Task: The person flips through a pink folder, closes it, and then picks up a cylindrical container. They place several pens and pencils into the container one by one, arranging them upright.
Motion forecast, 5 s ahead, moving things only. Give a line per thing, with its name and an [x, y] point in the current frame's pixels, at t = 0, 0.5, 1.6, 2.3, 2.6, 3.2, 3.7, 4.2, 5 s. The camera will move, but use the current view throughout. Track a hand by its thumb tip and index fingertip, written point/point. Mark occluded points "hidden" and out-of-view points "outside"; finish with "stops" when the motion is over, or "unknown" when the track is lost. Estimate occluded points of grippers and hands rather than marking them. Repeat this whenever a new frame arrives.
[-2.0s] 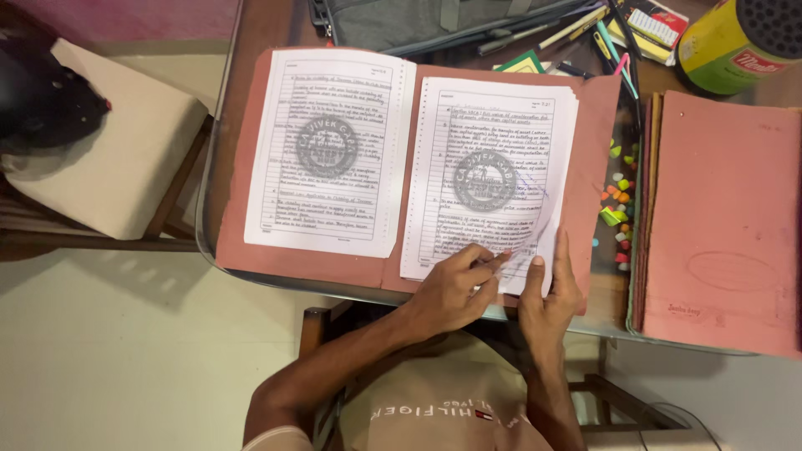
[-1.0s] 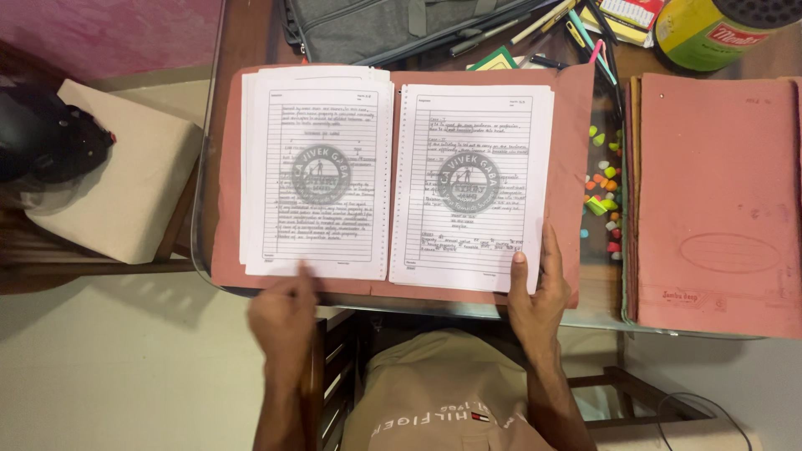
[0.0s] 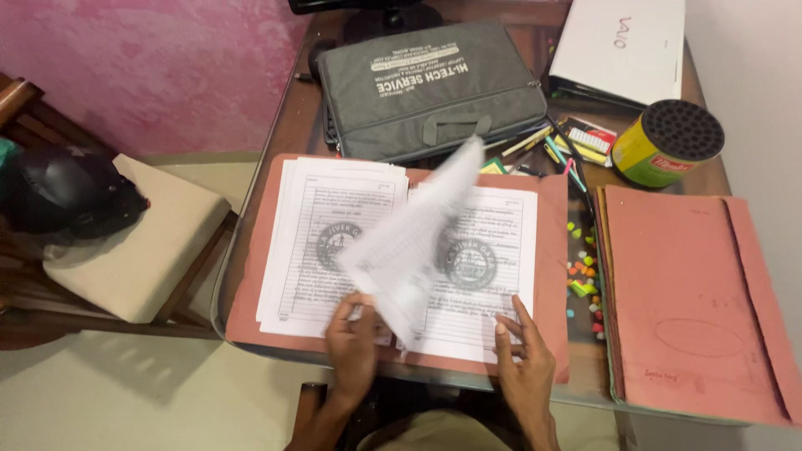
stack of white printed papers: [401, 257] [405, 251] [390, 253] [371, 242] [356, 243] [337, 243] [344, 251] [438, 248] [490, 238]
left hand: [371, 303]/[377, 299] [298, 319]/[310, 325] [468, 327]/[454, 299] [401, 260]/[409, 261] [288, 254]/[285, 252] [276, 250]/[261, 248] [317, 258]/[295, 235] [391, 285]/[398, 257] [416, 260]/[422, 252]
right hand: [499, 327]/[517, 297] [502, 321]/[514, 295] [474, 321]/[492, 278] [455, 326]/[482, 283] [447, 328]/[468, 290] [381, 291]/[397, 258] [391, 258]/[383, 250] [482, 267]/[489, 246] [530, 255]/[534, 244]

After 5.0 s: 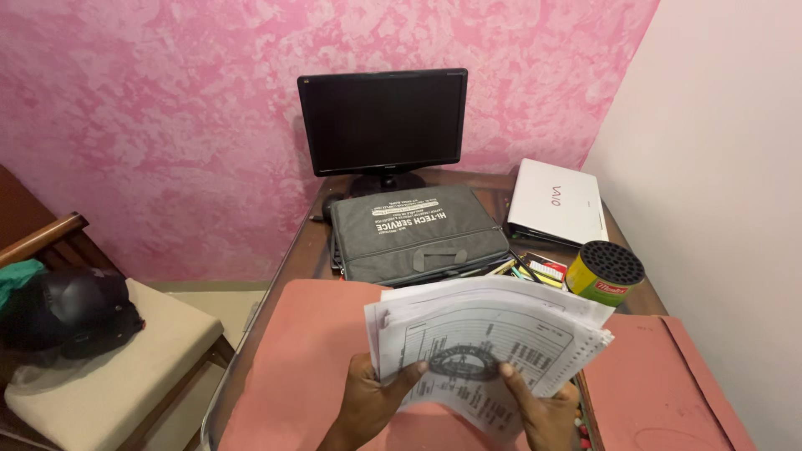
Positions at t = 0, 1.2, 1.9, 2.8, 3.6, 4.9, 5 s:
stack of white printed papers: [476, 353] [470, 344] [464, 369] [486, 375] [483, 419] outside outside
left hand: [420, 368]/[423, 364] [420, 398]/[413, 363] [420, 396]/[420, 374] [426, 404]/[425, 390] [424, 420]/[426, 406] outside/[407, 444] outside/[407, 434]
right hand: [508, 370]/[511, 362] [485, 398]/[490, 377] [451, 385]/[465, 359] [482, 394]/[494, 370] [472, 427]/[479, 406] outside/[514, 432] [515, 442]/[513, 428]

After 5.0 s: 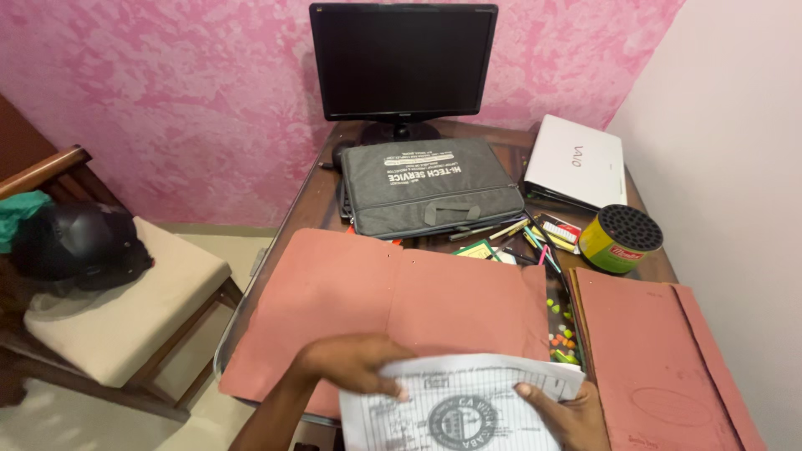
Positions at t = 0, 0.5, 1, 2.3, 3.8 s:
stack of white printed papers: [459, 407] [486, 350] [489, 356] [475, 356] [470, 354]
left hand: [405, 400]/[422, 377] [416, 346]/[422, 335] [420, 358]/[424, 341] [449, 410]/[453, 388] [425, 346]/[401, 322]
right hand: [524, 392]/[523, 379] [549, 376]/[562, 358] [526, 382]/[550, 364] [538, 376]/[528, 363] [499, 372]/[530, 343]

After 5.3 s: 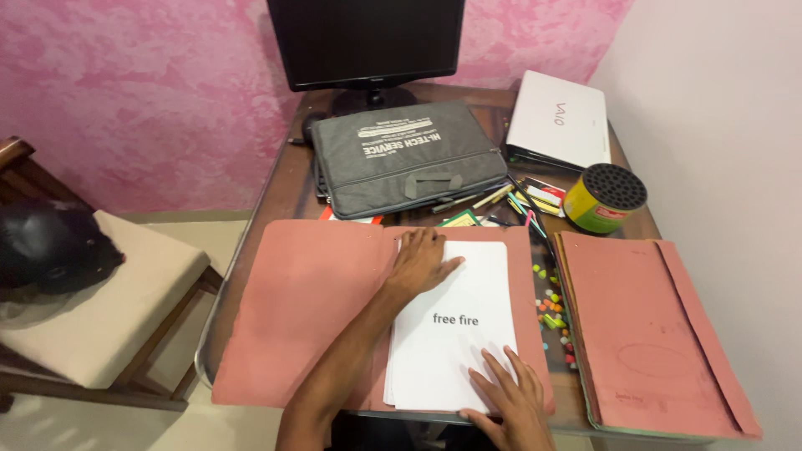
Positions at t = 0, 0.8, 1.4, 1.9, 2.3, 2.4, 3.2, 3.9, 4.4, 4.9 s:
pink folder with handwritten label: [386, 313] [386, 313] [386, 313] [386, 313] [386, 313] [386, 313] [379, 314] [429, 301] [445, 313] [444, 308]
stack of white printed papers: [451, 323] [445, 328] [444, 320] [510, 329] [499, 339] [494, 331] [440, 337] [477, 327] [453, 410] hidden
left hand: [462, 262]/[442, 243] [416, 253]/[382, 244] [425, 277]/[425, 268] [446, 329]/[443, 309] [432, 331]/[432, 319] [432, 330]/[433, 317] [274, 296]/[238, 292] [356, 277]/[360, 282] [389, 303]/[370, 283] [416, 309]/[368, 268]
right hand: [461, 418]/[471, 369] [481, 378]/[508, 347] [476, 354]/[513, 318] [515, 339]/[534, 320] [490, 346]/[503, 331] [485, 349]/[495, 334] [464, 334]/[471, 322] [464, 318]/[470, 299] [466, 329]/[463, 305] [467, 331]/[460, 306]

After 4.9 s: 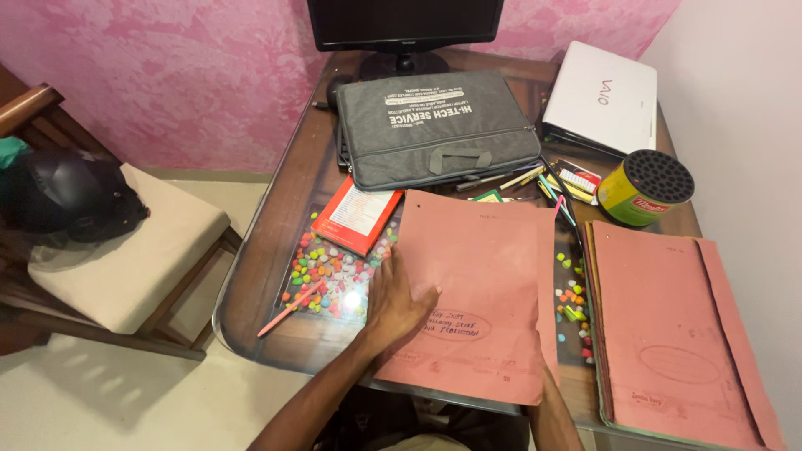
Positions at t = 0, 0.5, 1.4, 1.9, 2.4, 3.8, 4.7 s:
pink folder with handwritten label: [469, 294] [472, 296] [458, 292] [455, 293] [454, 290] [669, 318] [660, 311]
left hand: [437, 292]/[391, 245] [444, 297]/[420, 256] [477, 338]/[466, 282] [475, 340]/[466, 284] [478, 340]/[462, 282] [594, 306]/[598, 288] [614, 303]/[586, 256]
right hand: [490, 319]/[483, 293] [537, 310]/[563, 288] [492, 323]/[508, 291] [488, 247]/[519, 218] [489, 352]/[515, 317] [726, 355]/[726, 352] [727, 334]/[742, 324]

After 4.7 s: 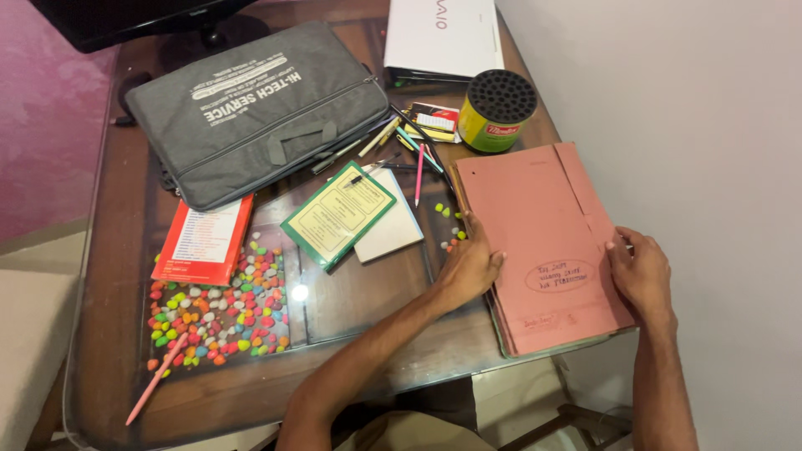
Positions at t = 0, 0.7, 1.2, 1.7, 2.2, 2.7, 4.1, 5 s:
yellow-green cylindrical container with perforated black top: [496, 111] [496, 111] [496, 111] [496, 111] [496, 111] [496, 111] [363, 310] [347, 303]
left hand: [502, 254]/[466, 211] [505, 269]/[486, 224] [507, 269]/[474, 220] [501, 268]/[472, 224] [504, 269]/[474, 222] [375, 194]/[379, 173] [360, 362]/[313, 301] [347, 352]/[298, 287]
right hand: [609, 244]/[621, 229] [549, 253]/[584, 222] [582, 239]/[609, 231] [577, 245]/[604, 231] [578, 245]/[607, 231] [541, 159]/[560, 136] [384, 355]/[415, 284] [337, 356]/[388, 277]

